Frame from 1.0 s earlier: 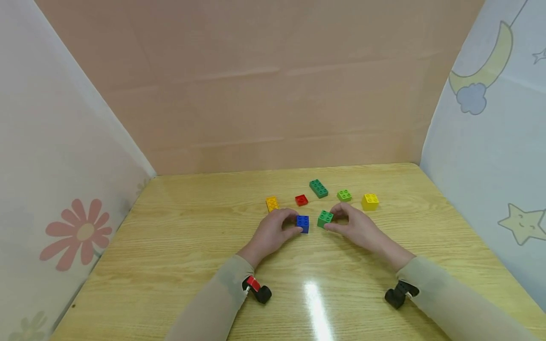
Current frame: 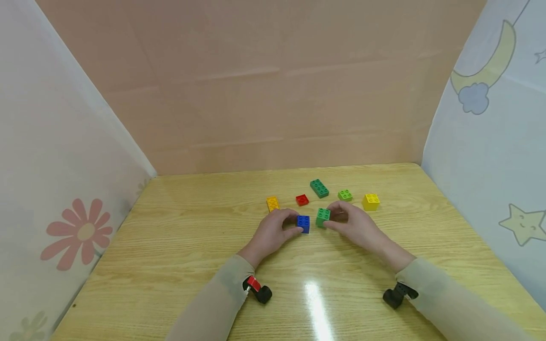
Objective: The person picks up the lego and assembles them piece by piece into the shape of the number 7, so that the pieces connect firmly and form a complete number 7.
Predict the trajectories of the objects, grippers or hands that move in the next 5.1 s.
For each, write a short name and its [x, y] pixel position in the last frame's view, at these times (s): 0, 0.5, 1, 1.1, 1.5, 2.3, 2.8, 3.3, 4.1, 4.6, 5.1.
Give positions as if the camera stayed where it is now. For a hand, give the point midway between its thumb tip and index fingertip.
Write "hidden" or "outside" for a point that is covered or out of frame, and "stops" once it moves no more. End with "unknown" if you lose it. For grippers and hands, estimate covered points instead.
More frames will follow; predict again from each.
green square lego brick: [323, 217] [316, 213] [310, 212] [308, 213] [305, 213] stops
right hand: [330, 218] [324, 214] [317, 213] [315, 213] [313, 214] stops

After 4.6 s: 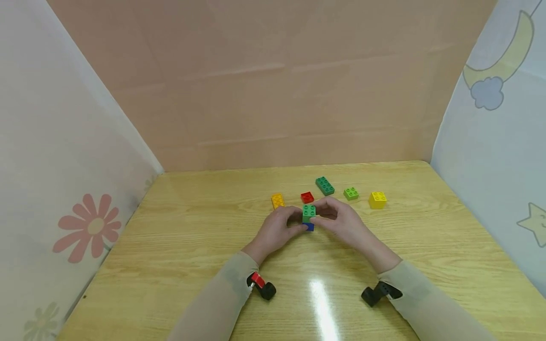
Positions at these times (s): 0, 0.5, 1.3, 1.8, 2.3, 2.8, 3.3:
right hand: [316, 214] [316, 214] [315, 215] [315, 214] [315, 213] [316, 214] [326, 206]

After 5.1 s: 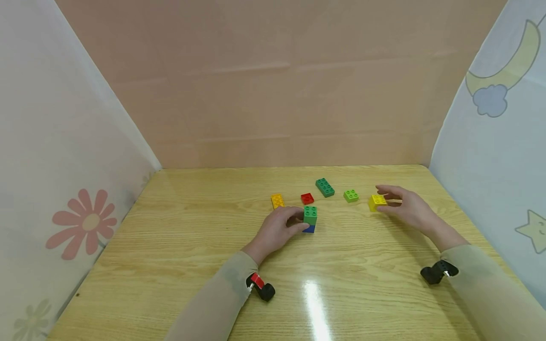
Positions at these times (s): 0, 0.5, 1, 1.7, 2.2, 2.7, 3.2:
yellow square lego brick: [377, 203] [378, 202] [377, 203] [377, 200] [367, 194] [351, 193] [333, 196]
right hand: [383, 197] [385, 200] [386, 202] [385, 200] [375, 195] [359, 194] [341, 197]

